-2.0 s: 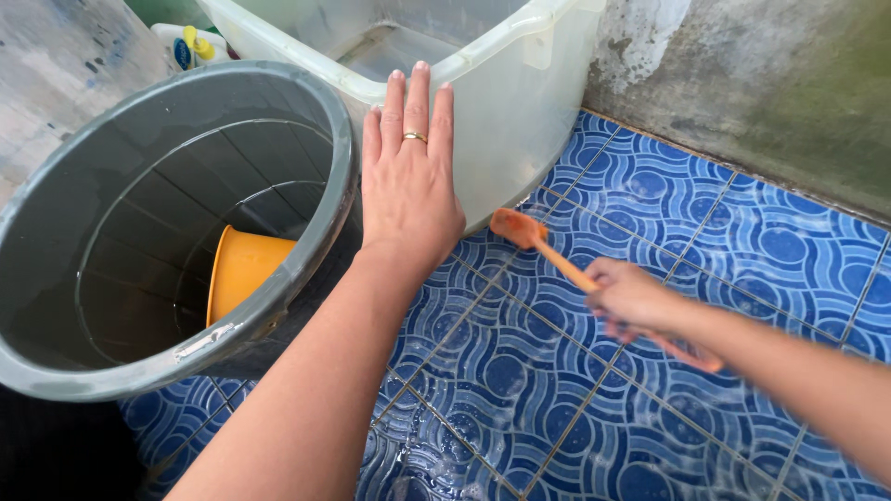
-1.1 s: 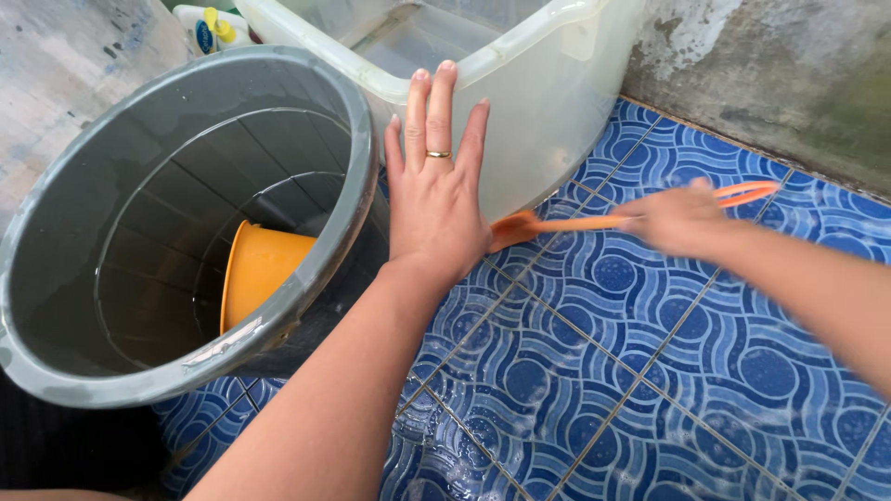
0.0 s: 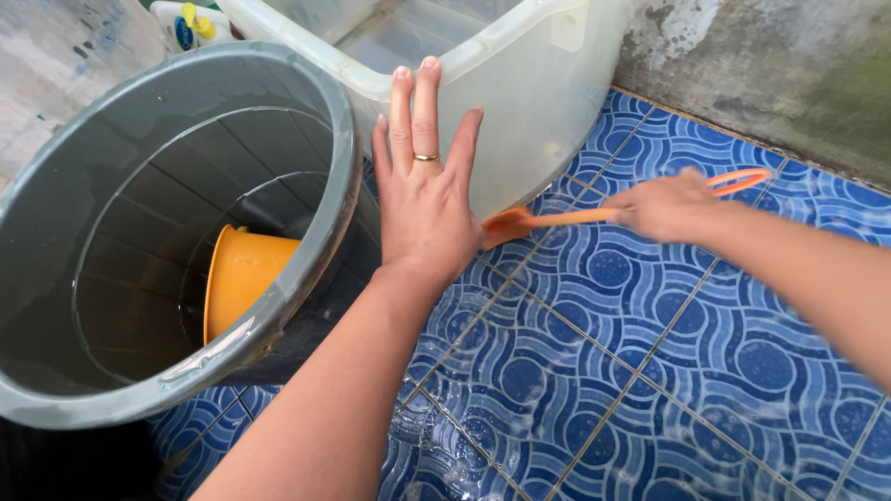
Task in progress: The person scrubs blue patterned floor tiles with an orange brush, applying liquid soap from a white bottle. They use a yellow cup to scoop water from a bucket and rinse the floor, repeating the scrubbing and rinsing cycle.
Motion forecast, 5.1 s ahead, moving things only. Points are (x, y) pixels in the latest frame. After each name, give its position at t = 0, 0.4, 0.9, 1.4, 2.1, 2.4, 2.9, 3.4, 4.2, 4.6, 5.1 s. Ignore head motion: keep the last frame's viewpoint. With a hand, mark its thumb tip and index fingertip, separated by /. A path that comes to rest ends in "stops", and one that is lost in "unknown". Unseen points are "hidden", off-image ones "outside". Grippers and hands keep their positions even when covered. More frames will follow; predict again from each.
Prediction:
orange long-handled scrub brush: (615, 213) (645, 221) (545, 344) (673, 280) (635, 340) (731, 302) (604, 376) (628, 364) (669, 364) (676, 303) (752, 236)
left hand: (460, 201)/(473, 113) (465, 208)/(476, 113) (454, 187)/(477, 108) (494, 287)/(496, 193) (533, 295)/(516, 221) (538, 295)/(519, 224) (556, 289)/(534, 219) (558, 294)/(538, 226) (567, 291)/(546, 223) unknown
right hand: (616, 218)/(604, 216) (641, 226)/(632, 223) (552, 364)/(519, 335) (677, 292)/(641, 260) (641, 357)/(593, 313) (729, 318)/(695, 284) (626, 396)/(574, 352) (646, 386)/(593, 333) (686, 388)/(631, 334) (686, 329)/(649, 281) (753, 248)/(732, 225)

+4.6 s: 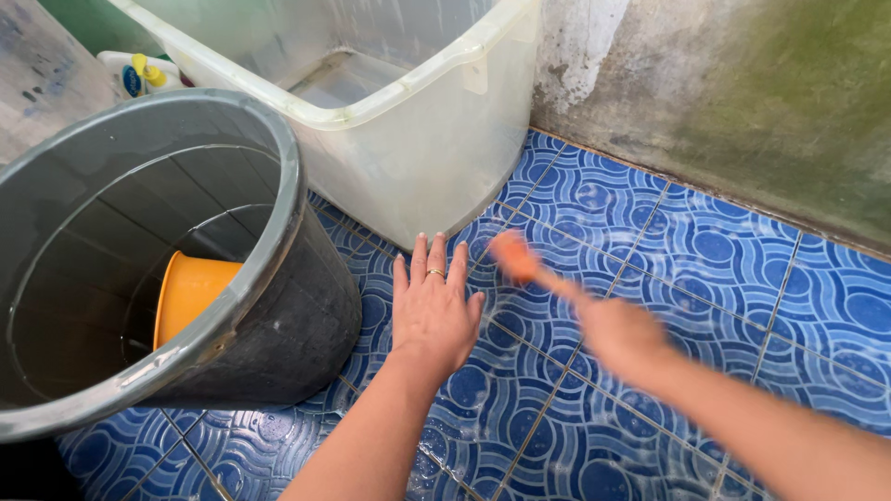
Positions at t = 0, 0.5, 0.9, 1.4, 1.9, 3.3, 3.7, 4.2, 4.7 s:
orange long-handled scrub brush: (585, 302) (636, 243) (502, 326) (487, 360) (559, 276) (598, 375) (816, 328) (861, 363) (772, 357)
right hand: (594, 323)/(562, 286) (637, 252)/(623, 236) (526, 339)/(477, 311) (507, 367)/(456, 346) (561, 291)/(538, 266) (628, 399)/(597, 356) (830, 352)/(817, 326) (879, 382)/(860, 351) (776, 374)/(767, 355)

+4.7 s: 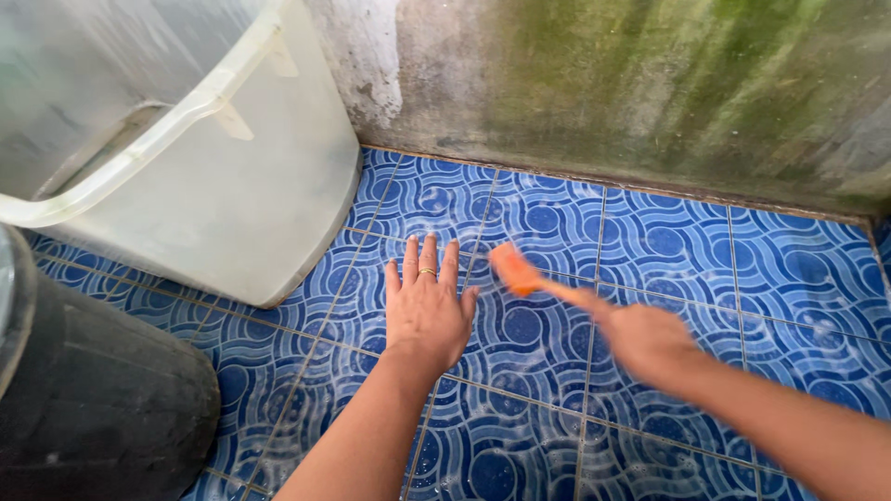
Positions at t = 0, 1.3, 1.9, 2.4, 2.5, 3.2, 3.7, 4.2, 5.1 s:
orange long-handled scrub brush: (596, 306) (557, 297) (597, 287) (626, 251) (599, 265) (523, 266) (494, 260) (413, 287) (431, 303)
left hand: (474, 289)/(451, 240) (461, 288)/(437, 244) (430, 293)/(403, 248) (388, 304)/(359, 261) (381, 307)/(352, 263) (324, 337)/(290, 295) (170, 259)/(145, 208) outside outside
right hand: (599, 321)/(594, 304) (556, 310)/(534, 276) (600, 300)/(584, 280) (618, 257)/(615, 256) (594, 274)/(582, 249) (528, 278)/(519, 260) (498, 270)/(484, 258) (411, 299)/(393, 272) (445, 309)/(435, 299)

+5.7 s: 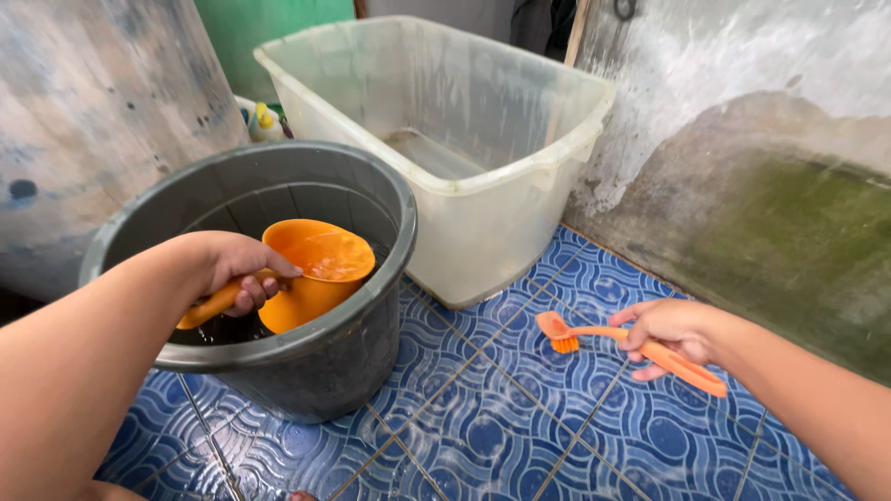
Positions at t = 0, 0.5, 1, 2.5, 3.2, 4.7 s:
orange long-handled scrub brush: (626, 337) (652, 286) (702, 301) (716, 277) (801, 312) (651, 297)
yellow-orange plastic water dipper cup: (315, 273) (344, 146) (612, 156) (676, 141) (865, 185) (338, 271)
left hand: (296, 277)/(280, 282) (309, 157)/(304, 168) (572, 171)/(568, 173) (667, 188)/(661, 190) (754, 267)/(763, 246) (316, 303)/(304, 305)
right hand: (627, 347)/(610, 326) (677, 272)/(662, 269) (730, 227)/(706, 244) (754, 256)/(741, 257) (845, 288)/(835, 289) (705, 263)/(690, 272)

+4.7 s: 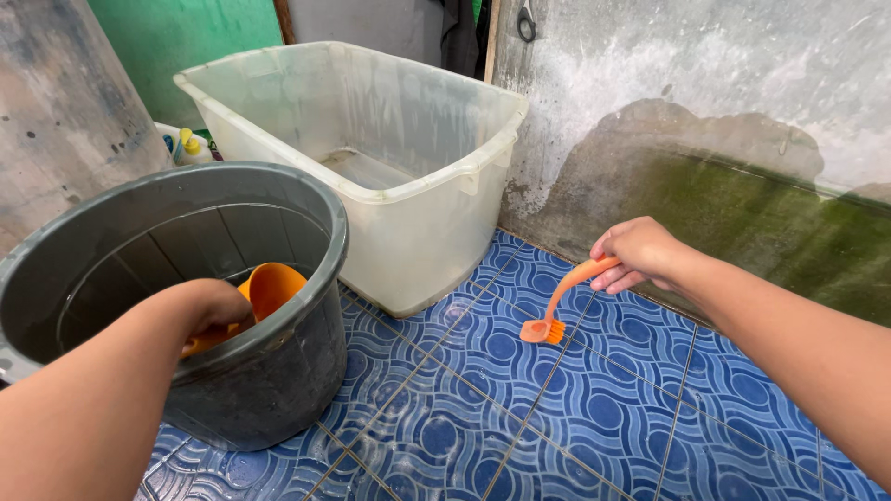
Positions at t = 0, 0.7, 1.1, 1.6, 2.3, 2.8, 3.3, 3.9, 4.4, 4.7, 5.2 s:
orange long-handled scrub brush: (567, 284) (598, 250) (597, 263) (587, 302) (548, 291) (562, 272) (560, 272) (607, 207) outside outside outside
yellow-orange plastic water dipper cup: (274, 292) (248, 140) (467, 81) (584, 170) (519, 162) (244, 152) (227, 290) (227, 290) (227, 290) (227, 290) hidden
left hand: (250, 325)/(239, 329) (257, 176)/(253, 191) (447, 138)/(429, 170) (557, 231)/(536, 223) (449, 232)/(456, 219) (269, 224)/(245, 230) (343, 203)/(342, 174) (537, 230)/(529, 189) outside outside outside
right hand: (606, 248)/(595, 258) (650, 203)/(644, 208) (616, 221)/(615, 220) (596, 267)/(599, 265) (557, 249)/(561, 252) (580, 230)/(583, 232) (593, 229)/(591, 236) (633, 167)/(629, 176) outside outside outside

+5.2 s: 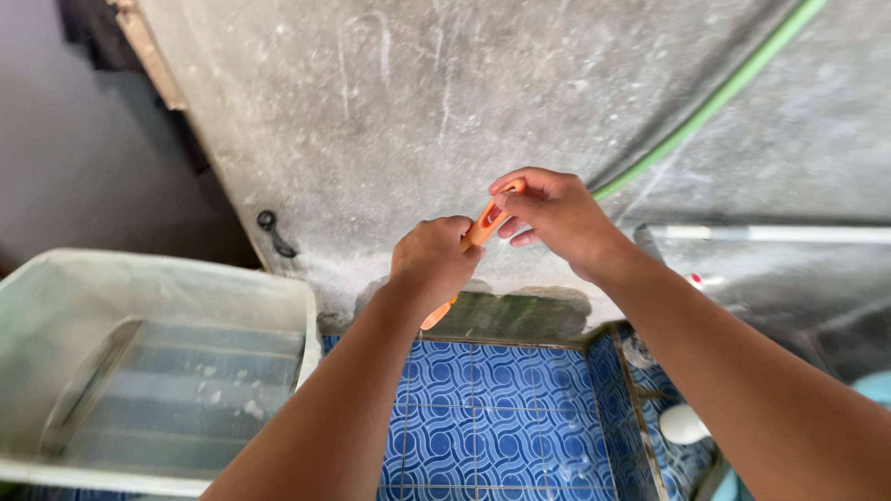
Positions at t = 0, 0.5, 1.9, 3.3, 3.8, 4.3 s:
orange long-handled scrub brush: (469, 244) (527, 242) outside (874, 375) outside outside
left hand: (477, 251)/(471, 246) (539, 252)/(538, 236) outside (643, 348)/(639, 358) (686, 364)/(671, 386) (725, 388)/(725, 404)
right hand: (502, 197)/(491, 195) (584, 198)/(569, 195) outside outside outside outside

